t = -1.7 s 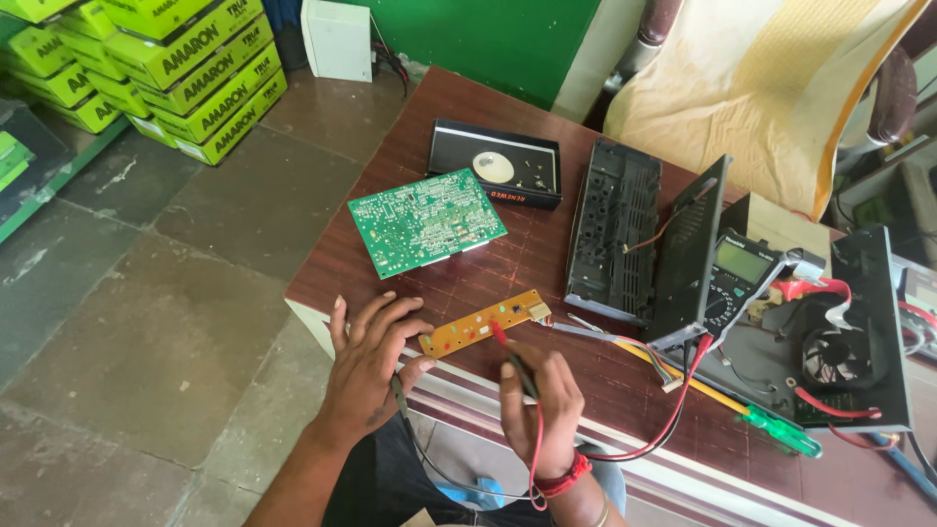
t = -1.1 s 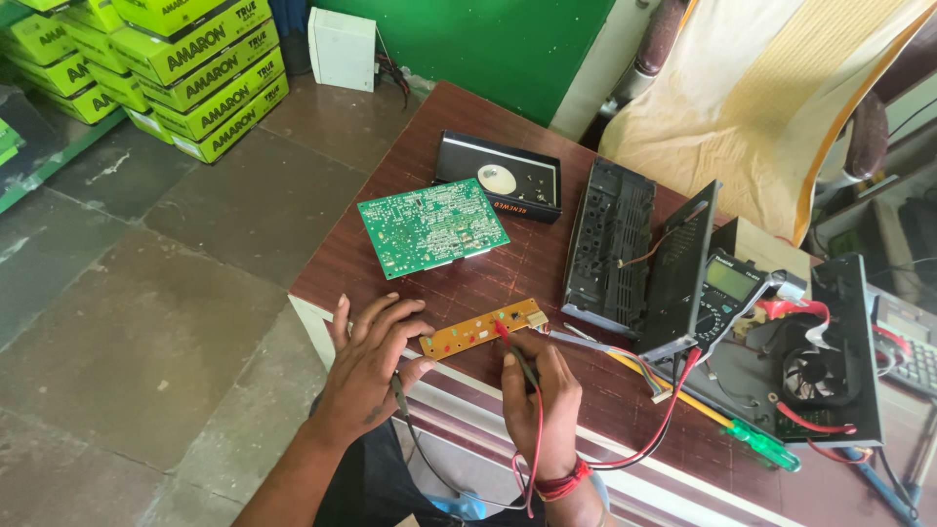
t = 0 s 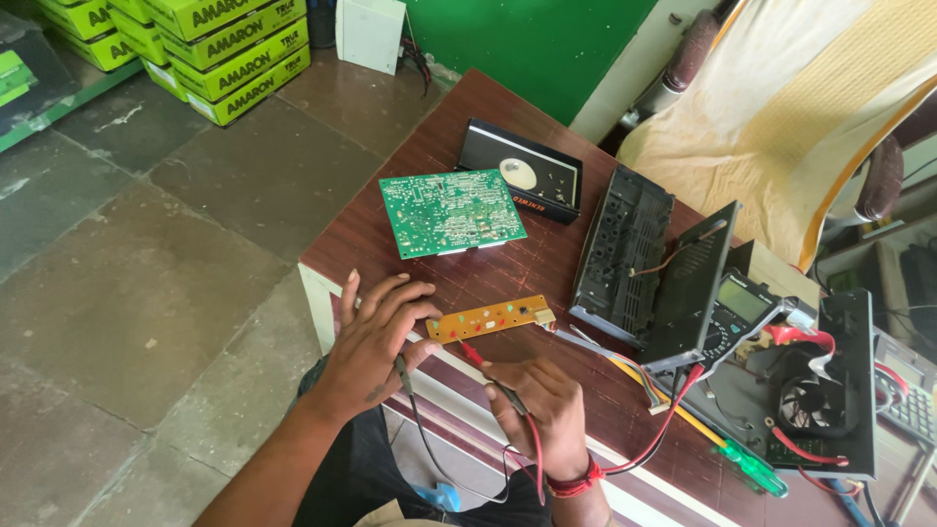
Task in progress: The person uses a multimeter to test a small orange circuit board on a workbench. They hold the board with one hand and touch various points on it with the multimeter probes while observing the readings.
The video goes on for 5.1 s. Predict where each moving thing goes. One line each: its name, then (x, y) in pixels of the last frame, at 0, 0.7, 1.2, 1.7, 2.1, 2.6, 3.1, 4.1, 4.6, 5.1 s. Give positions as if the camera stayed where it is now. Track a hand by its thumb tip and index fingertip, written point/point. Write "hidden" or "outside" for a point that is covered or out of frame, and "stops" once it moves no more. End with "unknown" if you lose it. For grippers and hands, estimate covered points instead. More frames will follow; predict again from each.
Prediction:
red multimeter probe: (489, 375) (574, 378) (569, 374) (572, 374) (576, 377) (577, 375) (579, 375) (582, 370) (589, 368) (567, 368)
right hand: (490, 387)/(492, 373) (572, 373)/(575, 361) (568, 371)/(571, 361) (572, 372)/(575, 358) (575, 372)/(577, 359) (575, 371)/(578, 359) (578, 371)/(581, 361) (581, 367)/(584, 355) (585, 366)/(595, 351) (560, 370)/(571, 352)

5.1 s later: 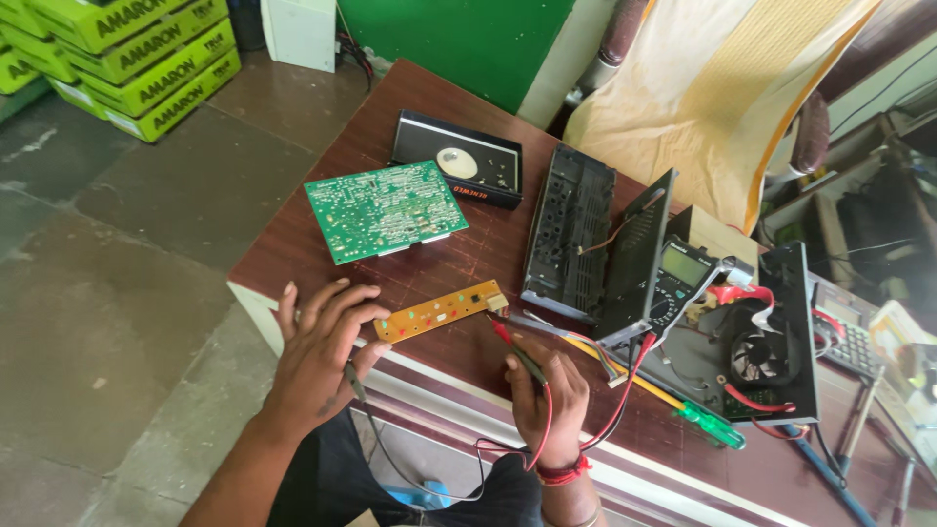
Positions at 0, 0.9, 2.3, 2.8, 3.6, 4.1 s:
red multimeter probe: (518, 353) (500, 367) (491, 361) (497, 345) (498, 345) (509, 333)
left hand: (386, 346)/(381, 312) (377, 346)/(376, 319) (371, 339)/(373, 314) (372, 330)/(376, 306) (372, 326)/(376, 305) (372, 321)/(379, 299)
right hand: (512, 355)/(520, 337) (486, 371)/(490, 351) (481, 374)/(484, 346) (496, 354)/(498, 326) (486, 355)/(499, 327) (496, 346)/(510, 318)

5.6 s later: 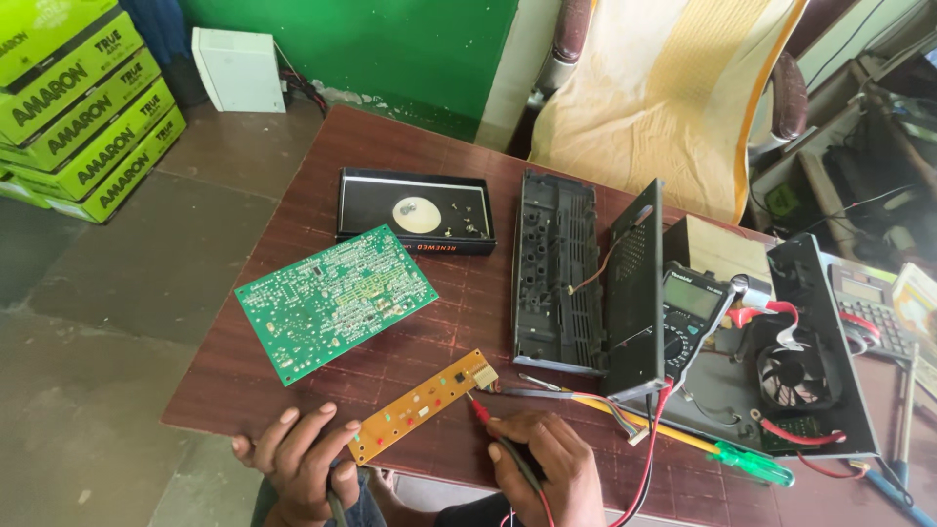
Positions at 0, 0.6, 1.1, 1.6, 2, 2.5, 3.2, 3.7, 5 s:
red multimeter probe: (505, 444) (503, 443) (502, 442) (502, 440) (502, 439) (500, 439) (502, 439) (503, 443) (531, 416)
right hand: (497, 449)/(502, 428) (495, 453)/(498, 425) (495, 451)/(499, 425) (494, 450)/(498, 424) (494, 449)/(498, 422) (495, 451)/(500, 425) (499, 452)/(503, 430) (501, 456)/(506, 435) (517, 431)/(531, 397)

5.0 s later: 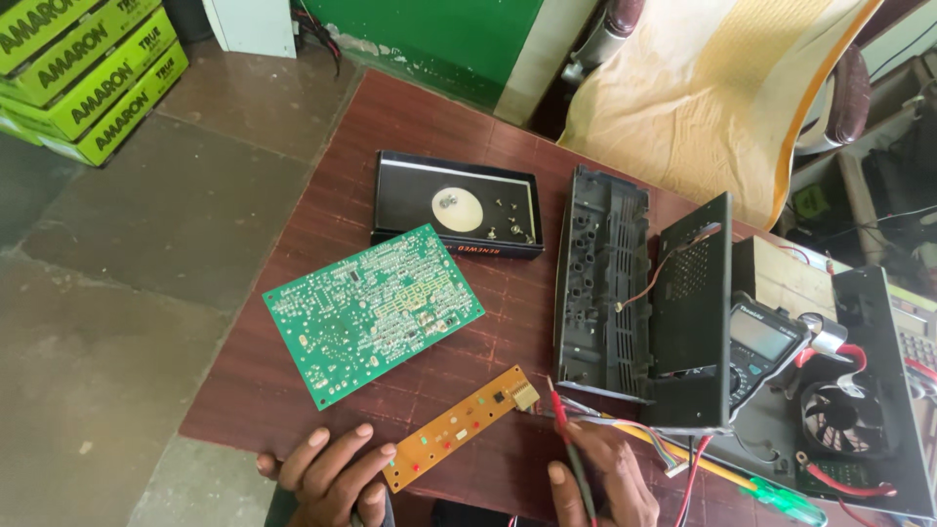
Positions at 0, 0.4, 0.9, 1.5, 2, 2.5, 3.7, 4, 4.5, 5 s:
red multimeter probe: (570, 444) (590, 468) (571, 473) (582, 482) (572, 488) (558, 498) outside outside (671, 506) (652, 508)
black multimeter probe: hidden hidden (358, 521) (363, 525) (361, 524) hidden outside outside outside outside
small orange circuit board: (458, 429) (456, 428) (457, 428) (455, 422) (458, 429) (460, 438) (479, 463) (477, 459) (454, 444) (456, 433)
wire harness with white connector: (612, 422) (612, 422) (612, 422) (612, 422) (612, 422) (612, 422) (612, 422) (612, 422) (597, 456) (593, 460)
left hand: (375, 489)/(390, 448) (374, 490)/(388, 448) (374, 490)/(388, 448) (375, 484)/(387, 443) (375, 495)/(389, 450) (374, 510)/(387, 460) outside (523, 498)/(527, 439) (522, 500)/(509, 429) (521, 482)/(513, 425)
right hand: (552, 456)/(571, 424) (574, 484)/(599, 459) (561, 506)/(578, 483) (571, 477)/(568, 461) (572, 478)/(570, 467) (573, 514)/(582, 501) outside outside (670, 513)/(670, 484) (656, 514)/(655, 495)

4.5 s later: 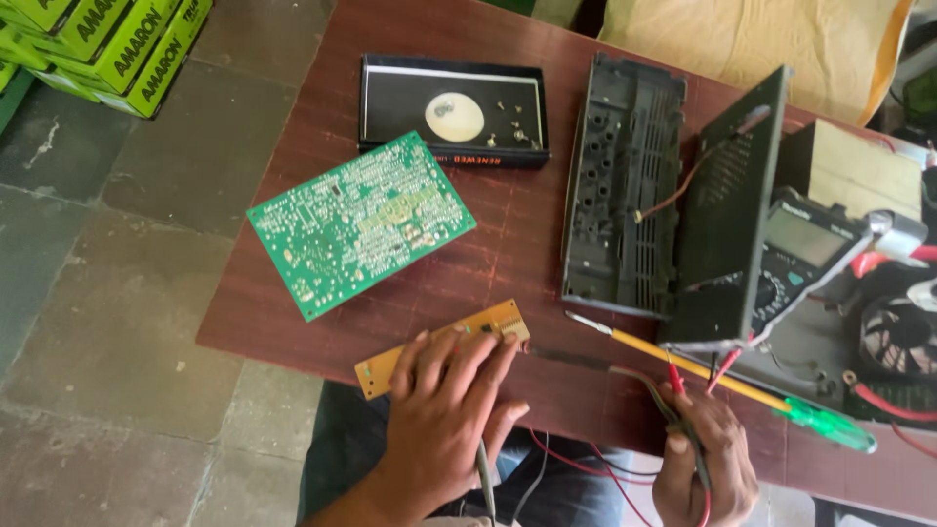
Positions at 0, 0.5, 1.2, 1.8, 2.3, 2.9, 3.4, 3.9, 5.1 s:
red multimeter probe: (687, 417) (670, 420) (665, 486) (751, 489) (708, 486) (687, 478) (678, 477) (673, 479) (770, 502)
black multimeter probe: (483, 471) (488, 458) (493, 457) (491, 467) (488, 465) (494, 467) (501, 475) (526, 491) outside
wire harness with white connector: (608, 367) (604, 372) (601, 391) (609, 383) (609, 383) (607, 384) (601, 378) (602, 380) (592, 382)
left hand: (522, 406)/(508, 338) (523, 390)/(514, 334) (522, 384)/(518, 328) (532, 407)/(534, 353) (526, 400)/(530, 349) (529, 400)/(530, 349) (531, 406)/(555, 352) (548, 424)/(555, 348) (629, 487)/(655, 439)
right hand: (684, 424)/(688, 397) (672, 426)/(674, 408) (670, 512)/(667, 491) (732, 499)/(748, 469) (665, 470)/(701, 458) (661, 454)/(679, 457) (660, 451)/(673, 457) (653, 453)/(670, 461) (755, 492)/(747, 467)

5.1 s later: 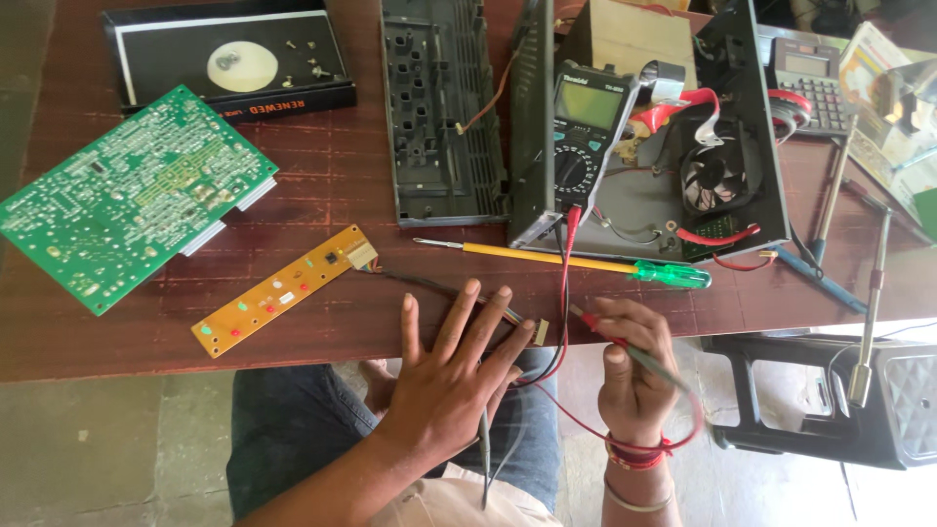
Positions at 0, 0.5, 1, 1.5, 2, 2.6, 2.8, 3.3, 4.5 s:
red multimeter probe: (627, 347) (604, 342) (602, 340) (598, 334) (600, 332) (607, 332) (607, 333) (601, 335) (598, 336)
black multimeter probe: (485, 436) (486, 435) (489, 435) (414, 494) (342, 439) (316, 406) (342, 368) (346, 361) (342, 241)
left hand: (518, 378)/(528, 328) (513, 378)/(531, 330) (522, 374)/(532, 324) (466, 436)/(479, 387) (329, 468)/(338, 474) (269, 416)/(272, 385) (319, 381)/(312, 346) (318, 368)/(316, 334) (347, 253)/(355, 225)
right hand: (612, 343)/(607, 325) (580, 339)/(580, 329) (570, 335)/(575, 330) (566, 327)/(571, 326) (571, 325)/(576, 319) (572, 327)/(577, 321) (572, 325)/(577, 319) (570, 327)/(574, 321) (566, 328)/(570, 324)

